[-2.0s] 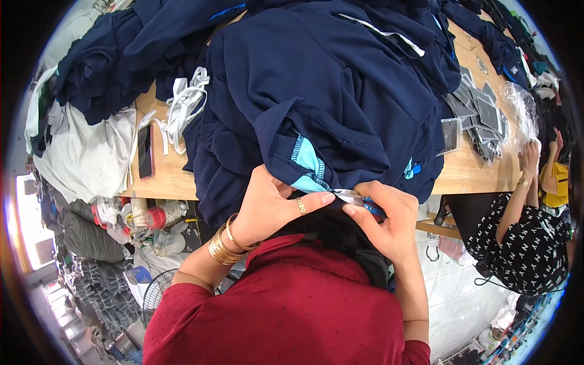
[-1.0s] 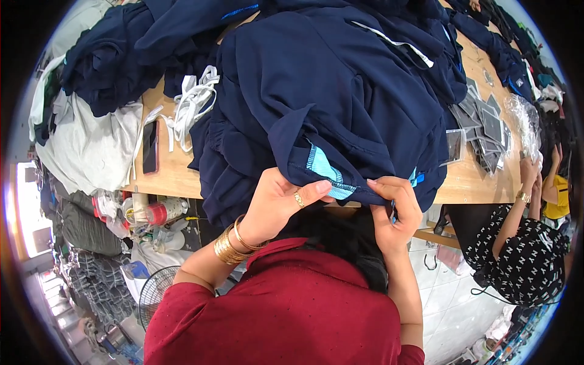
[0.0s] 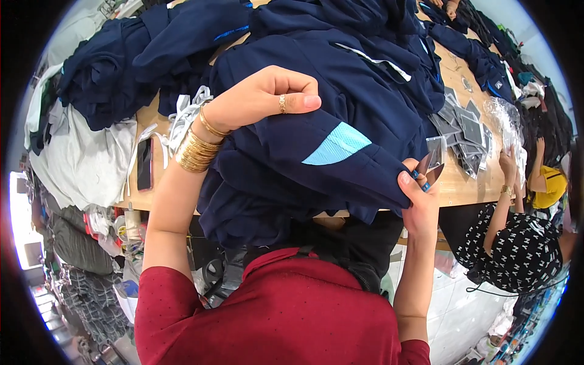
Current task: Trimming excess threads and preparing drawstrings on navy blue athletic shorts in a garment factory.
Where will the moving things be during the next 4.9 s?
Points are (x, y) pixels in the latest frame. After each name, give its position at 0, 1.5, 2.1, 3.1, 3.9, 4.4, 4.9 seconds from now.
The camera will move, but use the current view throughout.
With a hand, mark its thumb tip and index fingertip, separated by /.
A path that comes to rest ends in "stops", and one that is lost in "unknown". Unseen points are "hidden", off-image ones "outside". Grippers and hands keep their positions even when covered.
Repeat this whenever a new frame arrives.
navy shorts with light blue trim: (324, 137) (305, 153) (306, 146) (317, 145) (304, 143) (309, 143) (315, 141)
blue-handled thread snips: (424, 175) (369, 182) (383, 187) (373, 161) (393, 141) (388, 156) (381, 212)
left hand: (320, 102)/(298, 114) (263, 142)/(262, 145) (245, 135)/(250, 136) (344, 172)/(344, 155) (323, 196)/(330, 181) (276, 116)/(284, 117) (272, 113)/(276, 108)
right hand: (398, 173)/(395, 174) (347, 185)/(350, 191) (353, 197)/(354, 201) (355, 162)/(358, 149) (373, 144)/(372, 150) (365, 156)/(376, 140) (368, 205)/(373, 199)

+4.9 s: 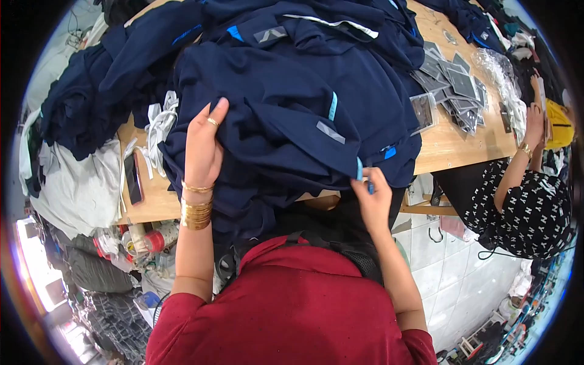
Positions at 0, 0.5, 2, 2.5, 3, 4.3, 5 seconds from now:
navy shorts with light blue trim: (278, 123) (296, 120) (256, 127) (257, 119) (263, 115) (266, 120) (267, 126)
blue-handled thread snips: (370, 185) (351, 143) (392, 158) (381, 161) (369, 189) (388, 173) (414, 169)
left hand: (224, 106)/(229, 99) (290, 137)/(305, 125) (288, 159)/(298, 161) (309, 159)/(315, 163) (324, 165)/(326, 166) (315, 151)/(328, 153) (337, 168)/(332, 181)
right hand: (354, 180)/(359, 173) (332, 151)/(334, 142) (370, 145)/(369, 150) (361, 163)/(369, 149) (346, 193)/(361, 175) (360, 173)/(357, 156) (409, 153)/(386, 156)

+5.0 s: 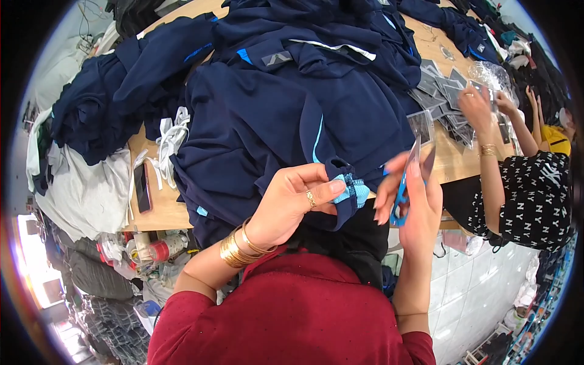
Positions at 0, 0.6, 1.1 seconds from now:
blue-handled thread snips: (411, 181) (369, 224) (369, 226)
right hand: (406, 166)/(385, 169) (358, 216)/(347, 218) (360, 217)/(348, 221)

